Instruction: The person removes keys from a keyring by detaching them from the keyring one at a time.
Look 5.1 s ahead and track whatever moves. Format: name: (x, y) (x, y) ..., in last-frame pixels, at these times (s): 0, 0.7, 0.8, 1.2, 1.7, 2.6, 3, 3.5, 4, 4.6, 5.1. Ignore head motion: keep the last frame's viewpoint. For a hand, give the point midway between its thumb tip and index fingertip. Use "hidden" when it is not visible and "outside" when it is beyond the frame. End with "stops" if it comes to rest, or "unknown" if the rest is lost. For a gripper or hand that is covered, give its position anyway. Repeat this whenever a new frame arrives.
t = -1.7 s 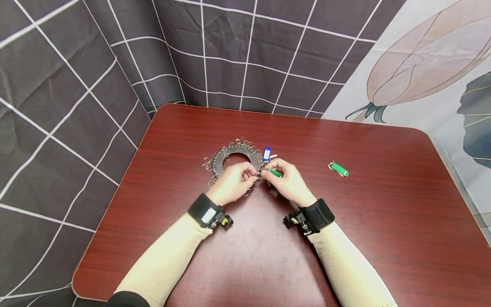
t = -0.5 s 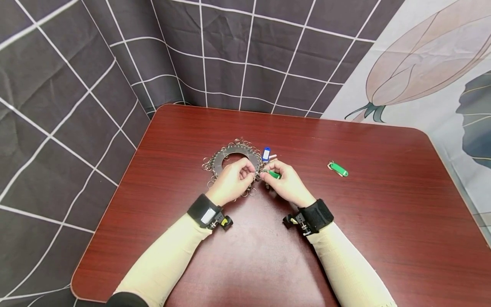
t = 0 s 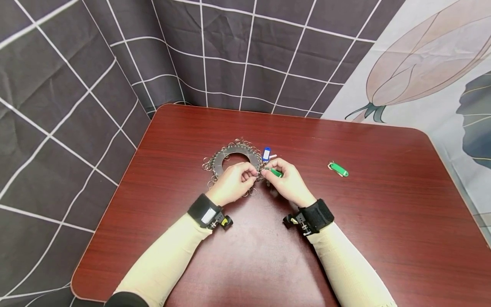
key with green tag: (275, 173) (272, 176) (271, 176) (271, 176) (274, 174) (273, 175) (272, 175) (272, 175) (274, 174) (309, 166) (352, 166)
left hand: (258, 178) (254, 170) (254, 170) (256, 172) (259, 176) (256, 172) (256, 171) (257, 174) (257, 175) (252, 173) (247, 175)
right hand: (267, 172) (265, 175) (265, 176) (264, 175) (266, 171) (266, 172) (265, 174) (265, 174) (268, 171) (309, 161) (360, 159)

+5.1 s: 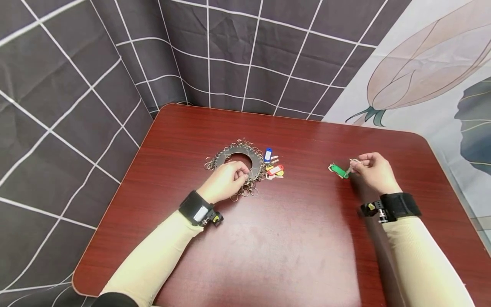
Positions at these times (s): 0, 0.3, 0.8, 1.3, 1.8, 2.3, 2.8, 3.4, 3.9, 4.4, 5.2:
left hand: (250, 175) (249, 176) (245, 176) (245, 176) (253, 172) (265, 177) (264, 177) (261, 178) (265, 181) (266, 177) (264, 172)
right hand: (361, 161) (364, 166) (363, 167) (366, 165) (323, 158) (277, 173) (275, 179) (275, 181) (275, 179) (274, 175) (272, 175)

